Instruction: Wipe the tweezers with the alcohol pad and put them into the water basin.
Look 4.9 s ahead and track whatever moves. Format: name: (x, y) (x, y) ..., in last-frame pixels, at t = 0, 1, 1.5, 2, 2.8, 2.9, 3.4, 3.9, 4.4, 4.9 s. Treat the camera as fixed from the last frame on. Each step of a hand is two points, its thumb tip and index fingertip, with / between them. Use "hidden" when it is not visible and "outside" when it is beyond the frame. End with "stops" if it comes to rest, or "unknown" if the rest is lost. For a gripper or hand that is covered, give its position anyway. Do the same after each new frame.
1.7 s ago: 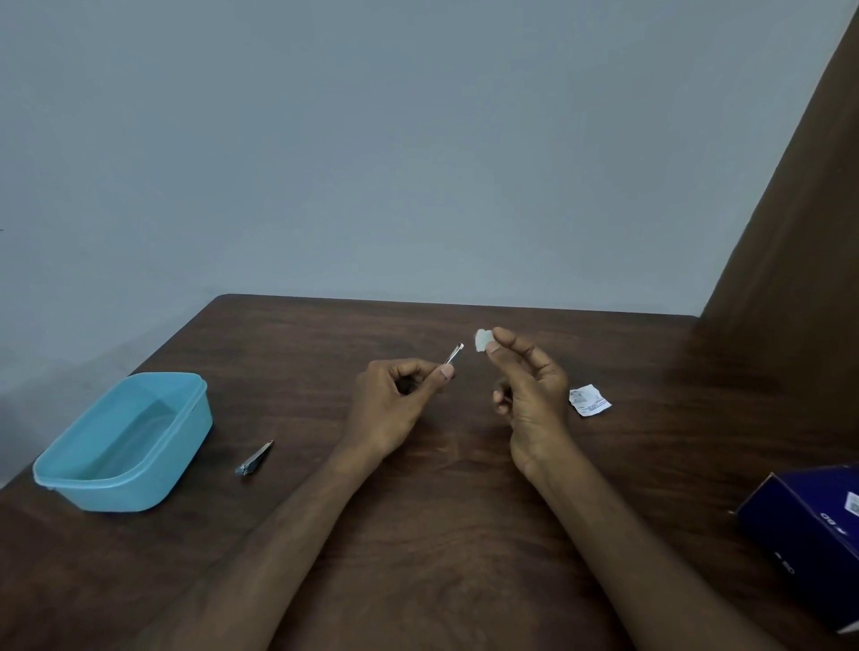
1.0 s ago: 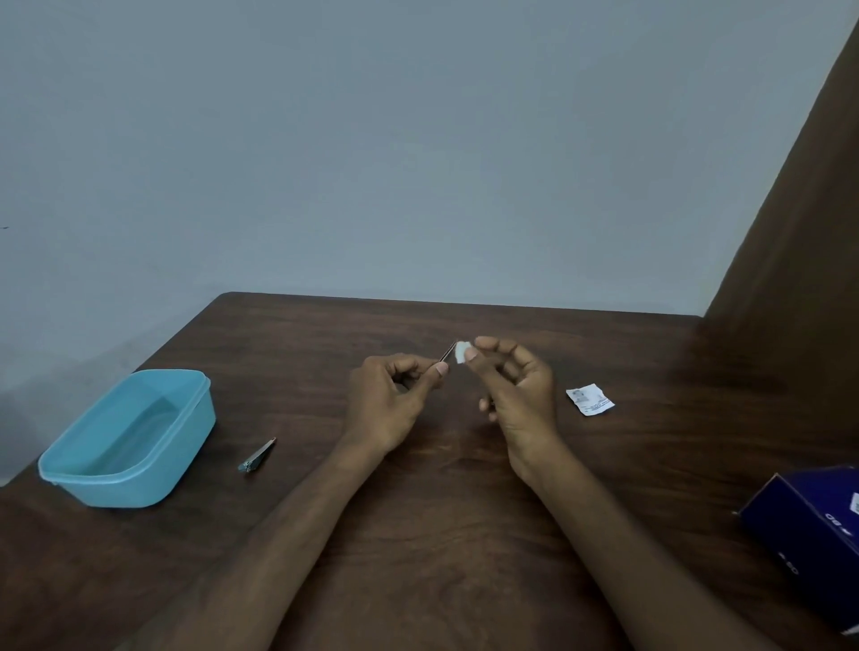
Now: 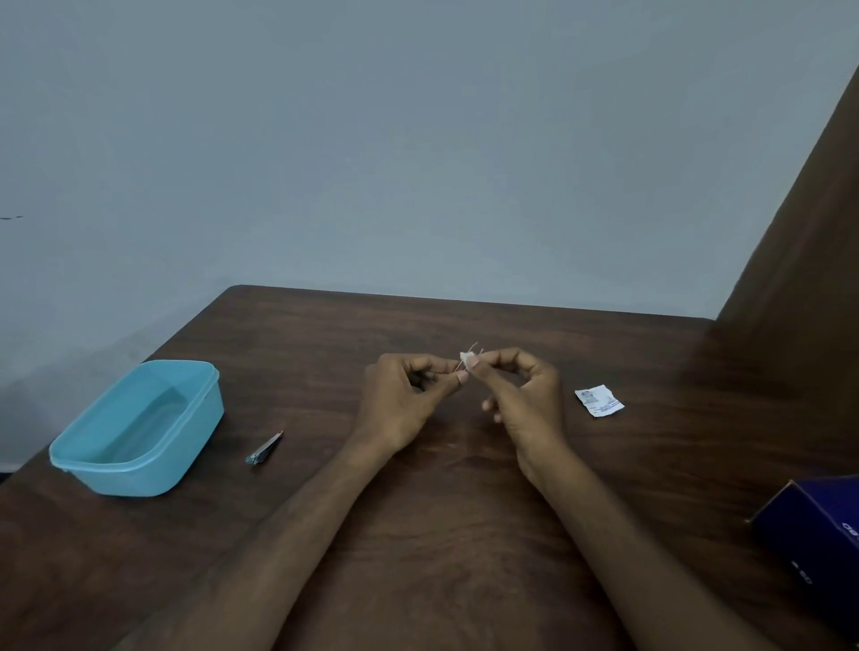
metal tweezers: (460, 364) (462, 370) (467, 368) (469, 369) (466, 368) (468, 367) (464, 357) (451, 355) (443, 343) (446, 350)
white alcohol pad: (467, 358) (495, 361) (485, 351) (490, 353) (473, 354) (473, 353) (471, 359) (479, 365) (455, 384) (463, 359)
left hand: (462, 375)/(462, 367) (462, 378)/(461, 378) (466, 374)/(466, 375) (468, 373)/(470, 363) (467, 373)/(473, 375) (467, 371)/(473, 377) (466, 360)/(472, 372) (454, 352)/(456, 363) (444, 340)/(441, 347) (456, 351)/(458, 359)
right hand: (471, 354)/(480, 365) (496, 363)/(497, 360) (501, 355)/(491, 343) (499, 356)/(497, 352) (481, 368)/(471, 355) (483, 367)/(473, 355) (475, 360)/(472, 357) (484, 363)/(480, 368) (460, 379)/(461, 381) (472, 368)/(470, 361)

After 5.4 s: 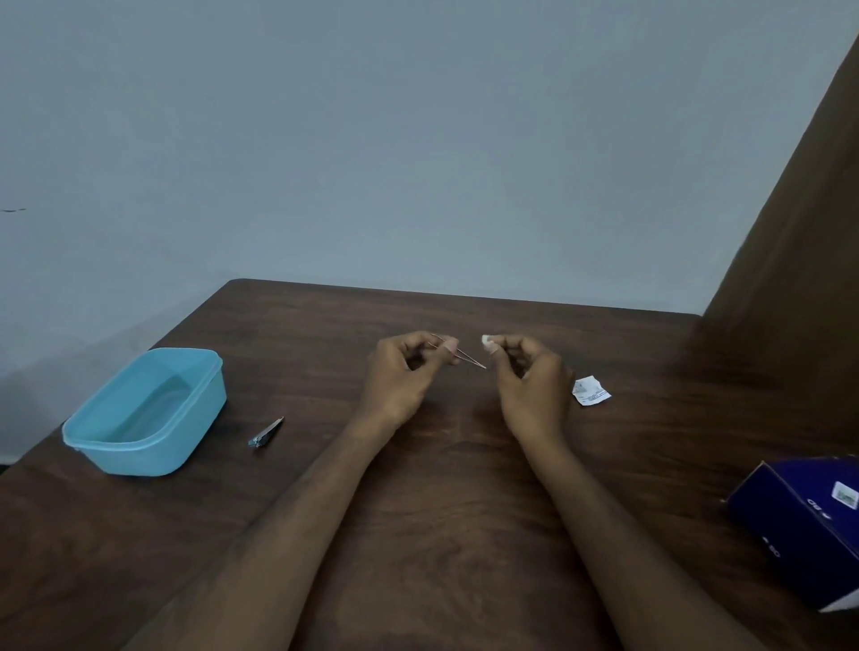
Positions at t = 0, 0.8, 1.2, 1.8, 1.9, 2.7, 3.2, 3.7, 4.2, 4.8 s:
metal tweezers: (459, 353) (452, 351) (447, 354) (451, 359) (454, 361) (444, 362) (445, 362) (443, 350) (435, 339) (420, 343)
white alcohol pad: (487, 342) (464, 350) (455, 352) (461, 362) (465, 352) (467, 371) (471, 356) (459, 363) (456, 378) (448, 383)
left hand: (451, 342)/(454, 354) (456, 347)/(456, 351) (444, 341)/(449, 355) (446, 337)/(451, 358) (451, 340)/(454, 359) (448, 340)/(450, 356) (454, 342)/(452, 356) (440, 331)/(439, 348) (435, 329)/(430, 347) (427, 332)/(415, 349)
right hand: (490, 342)/(489, 347) (468, 349)/(470, 354) (463, 354)/(465, 356) (472, 368)/(469, 361) (476, 358)/(475, 356) (468, 378)/(473, 379) (476, 359)/(479, 362) (465, 372)/(467, 372) (459, 378)/(466, 384) (449, 381)/(457, 385)

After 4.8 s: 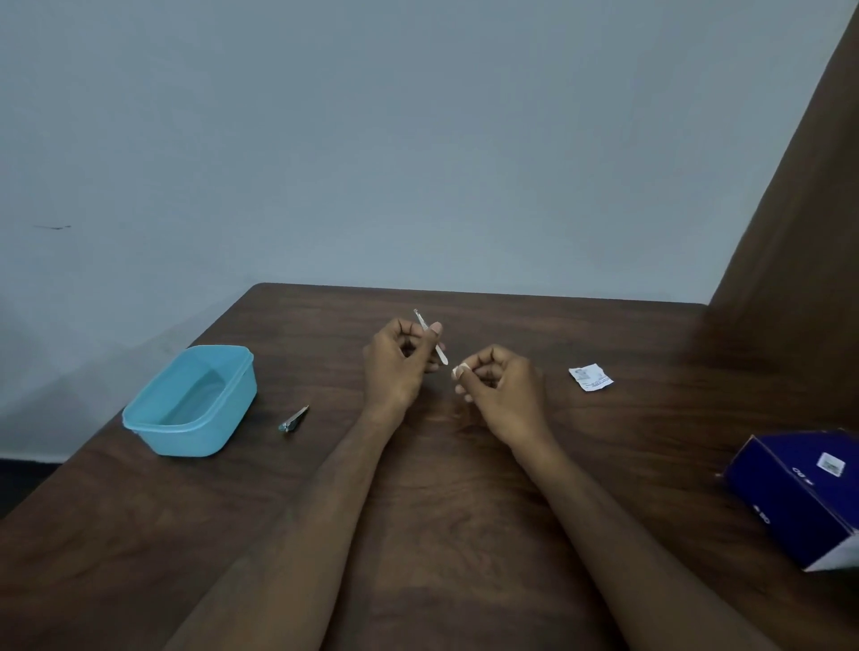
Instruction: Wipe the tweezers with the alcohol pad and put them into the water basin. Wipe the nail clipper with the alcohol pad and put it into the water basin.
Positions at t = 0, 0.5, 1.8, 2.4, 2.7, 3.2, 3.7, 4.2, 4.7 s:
metal tweezers: (431, 337) (428, 360) hidden hidden (220, 398) (220, 398) hidden hidden hidden
white alcohol pad: (458, 372) (462, 379) (333, 401) (342, 392) (344, 389) (397, 377) (462, 362) (459, 355) (463, 349)
metal nail clipper: (293, 420) (293, 420) (293, 420) (293, 420) (322, 407) (368, 386) (453, 358) (458, 362) (460, 358)
left hand: (437, 326)/(426, 342) (432, 369)/(423, 358) (201, 394)/(181, 369) (247, 344)/(222, 336) (290, 403)/(282, 381) (367, 389)/(366, 397) (456, 351)/(455, 356) (449, 348)/(456, 355) (447, 352)/(454, 341)
right hand: (458, 370)/(465, 373) (464, 378)/(471, 381) (333, 403)/(339, 405) (341, 393)/(346, 398) (343, 386)/(350, 394) (398, 375)/(401, 383) (465, 362)/(459, 370) (461, 356)/(464, 359) (463, 350)/(463, 352)

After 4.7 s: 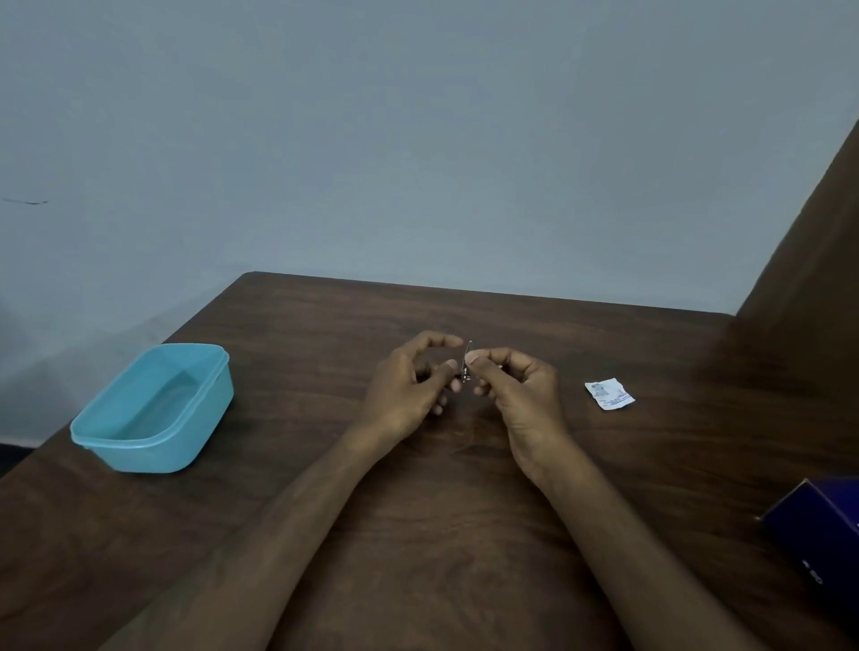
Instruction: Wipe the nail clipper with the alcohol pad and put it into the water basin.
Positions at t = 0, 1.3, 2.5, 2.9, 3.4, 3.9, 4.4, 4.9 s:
white alcohol pad: (470, 358) (495, 346) (498, 344) (505, 345) (478, 353) (477, 353) (469, 363) (482, 354)
metal nail clipper: (466, 368) (486, 362) (489, 363) (478, 368) (468, 355) (470, 369) stops
left hand: (450, 360)/(459, 348) (475, 371)/(483, 364) (478, 371)/(486, 367) (476, 371)/(483, 366) (462, 366)/(473, 365) (466, 380)/(474, 374) (471, 372)/(475, 370) (464, 384)/(479, 376)
right hand: (470, 359)/(469, 361) (497, 347)/(499, 347) (499, 346)/(502, 350) (508, 344)/(512, 351) (486, 353)/(484, 349) (484, 353)/(490, 359) (470, 364)/(491, 337) (481, 351)/(487, 362)

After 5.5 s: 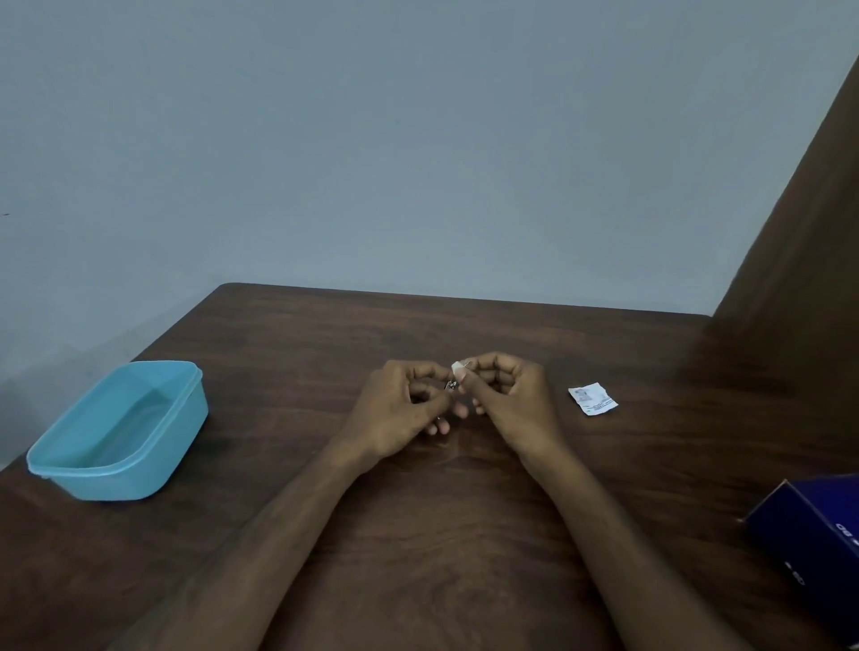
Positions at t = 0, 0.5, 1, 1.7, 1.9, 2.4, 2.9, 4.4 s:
white alcohol pad: (458, 368) (465, 361) (446, 371) (453, 374) (455, 375) (458, 377) (455, 403) (456, 380)
metal nail clipper: (452, 384) (430, 372) (442, 378) (449, 379) (453, 382) (453, 379) (447, 383) (455, 385)
left hand: (449, 392)/(465, 387) (430, 361)/(437, 350) (432, 368)/(432, 365) (447, 370)/(447, 366) (446, 374)/(449, 369) (443, 372)/(444, 367) (438, 366)/(439, 357) (445, 364)/(446, 358)
right hand: (459, 365)/(462, 373) (464, 357)/(464, 366) (448, 371)/(452, 377) (467, 380)/(465, 378) (456, 384)/(455, 387) (460, 390)/(467, 377) (463, 397)/(459, 389) (465, 374)/(454, 378)

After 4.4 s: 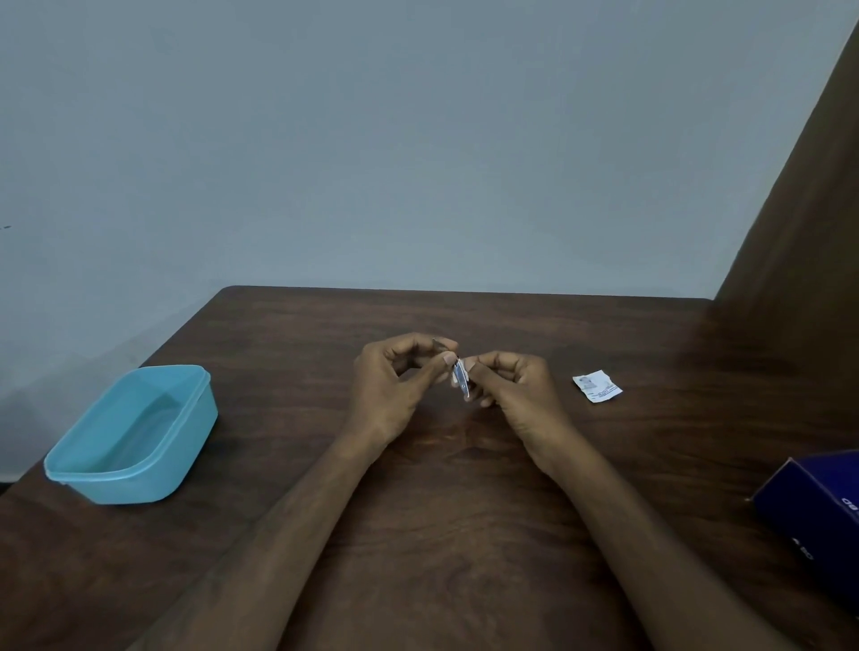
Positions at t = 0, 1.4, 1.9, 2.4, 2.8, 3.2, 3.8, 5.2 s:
metal nail clipper: (460, 377) (458, 377) (454, 373) (452, 366) (466, 381) (467, 384) (461, 386) (447, 354)
left hand: (450, 357)/(450, 351) (453, 367)/(447, 367) (446, 357)/(439, 358) (440, 349)/(430, 350) (455, 361)/(447, 361) (460, 364)/(446, 360) (455, 364)/(445, 366) (457, 353)/(450, 367)
right hand: (470, 366)/(459, 371) (455, 378)/(463, 349) (451, 379)/(460, 360) (461, 382)/(468, 382) (466, 365)/(470, 363) (465, 368)/(471, 354) (462, 369)/(466, 368) (459, 367)/(469, 370)

